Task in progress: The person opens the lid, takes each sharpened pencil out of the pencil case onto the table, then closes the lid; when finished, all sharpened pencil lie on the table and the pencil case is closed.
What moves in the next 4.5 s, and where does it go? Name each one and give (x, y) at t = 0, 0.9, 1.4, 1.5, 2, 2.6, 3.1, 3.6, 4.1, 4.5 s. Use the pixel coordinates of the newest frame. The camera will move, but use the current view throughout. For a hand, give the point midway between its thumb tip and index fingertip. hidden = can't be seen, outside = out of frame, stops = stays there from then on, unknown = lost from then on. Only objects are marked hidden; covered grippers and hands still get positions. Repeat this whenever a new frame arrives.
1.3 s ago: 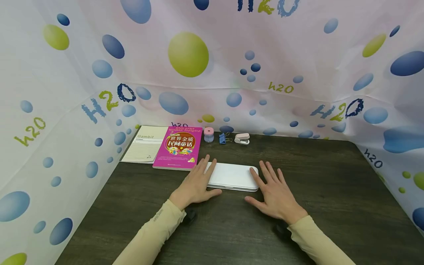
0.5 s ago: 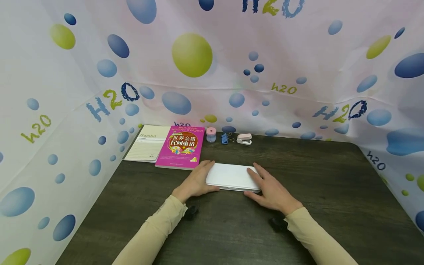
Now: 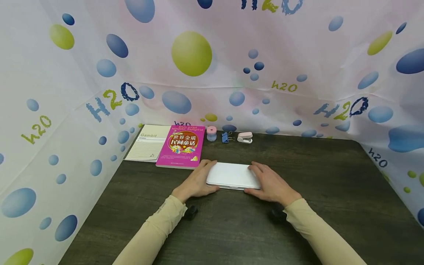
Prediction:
white pencil case lid: (233, 175) (232, 173) (232, 172) (232, 172) (232, 168) (235, 161) (235, 152) (237, 153) (239, 154) (241, 155)
left hand: (218, 174) (216, 174) (216, 172) (216, 172) (216, 171) (213, 166) (212, 165) (216, 170) (218, 173) (222, 176)
right hand: (246, 180) (243, 179) (244, 179) (244, 178) (246, 172) (249, 163) (252, 145) (257, 143) (261, 145) (264, 146)

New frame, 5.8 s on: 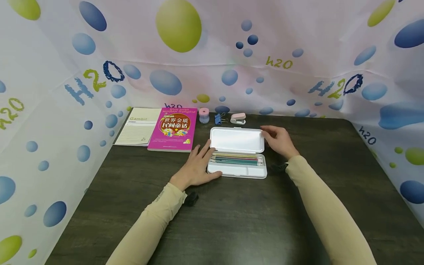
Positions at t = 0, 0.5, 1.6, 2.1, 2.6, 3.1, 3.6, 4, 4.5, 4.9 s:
red pencil: (237, 158) (237, 158) (237, 158) (240, 158) (239, 157) (241, 157) (265, 154) (306, 148) (306, 152) (306, 152)
right hand: (262, 130) (259, 154) (255, 163) (257, 162) (256, 162) (259, 161) (283, 159) (326, 159) (325, 163) (324, 164)

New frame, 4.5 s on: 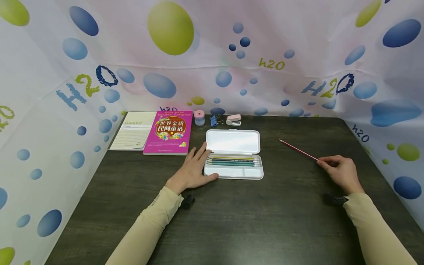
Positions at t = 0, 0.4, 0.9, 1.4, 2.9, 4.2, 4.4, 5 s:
dark green pencil: (233, 163) (233, 163) (233, 163) (233, 163) (239, 163) (297, 154) stops
right hand: (320, 162) (319, 163) (304, 158) (260, 164) (264, 163) (320, 165) (320, 166) (317, 169)

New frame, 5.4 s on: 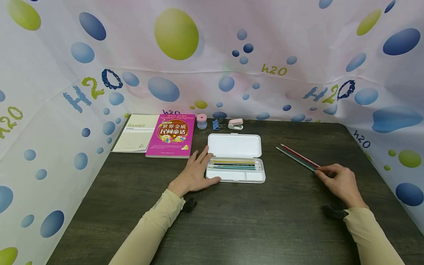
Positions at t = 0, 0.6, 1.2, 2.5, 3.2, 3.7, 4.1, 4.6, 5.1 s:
teal pencil: (235, 166) (235, 166) (235, 166) (236, 166) (256, 166) (287, 161) (294, 162) (294, 165) (298, 167)
right hand: (317, 172) (278, 165) (254, 168) (256, 171) (276, 171) (308, 172) (315, 174) (313, 178) (308, 174)

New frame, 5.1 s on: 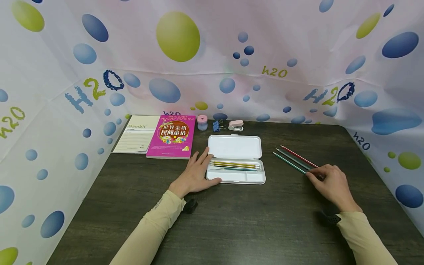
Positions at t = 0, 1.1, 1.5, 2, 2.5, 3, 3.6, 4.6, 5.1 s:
pale yellow pencil: (235, 164) (235, 164) (234, 165) (235, 164) (239, 164) (248, 164) (279, 161) (293, 168) (295, 170)
right hand: (308, 175) (256, 168) (253, 168) (254, 169) (257, 168) (267, 169) (299, 173) (311, 183) (308, 179)

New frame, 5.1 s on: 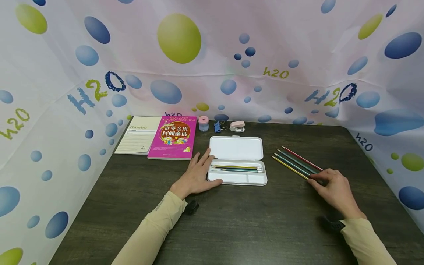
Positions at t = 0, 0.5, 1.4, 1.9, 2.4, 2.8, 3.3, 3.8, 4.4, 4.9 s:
yellow and black pencil: (238, 167) (238, 167) (238, 167) (238, 167) (238, 168) (240, 167) (244, 168) (253, 166) (284, 165) (292, 171)
right hand: (310, 180) (289, 169) (257, 167) (254, 169) (255, 172) (256, 171) (260, 171) (270, 171) (302, 177) (312, 184)

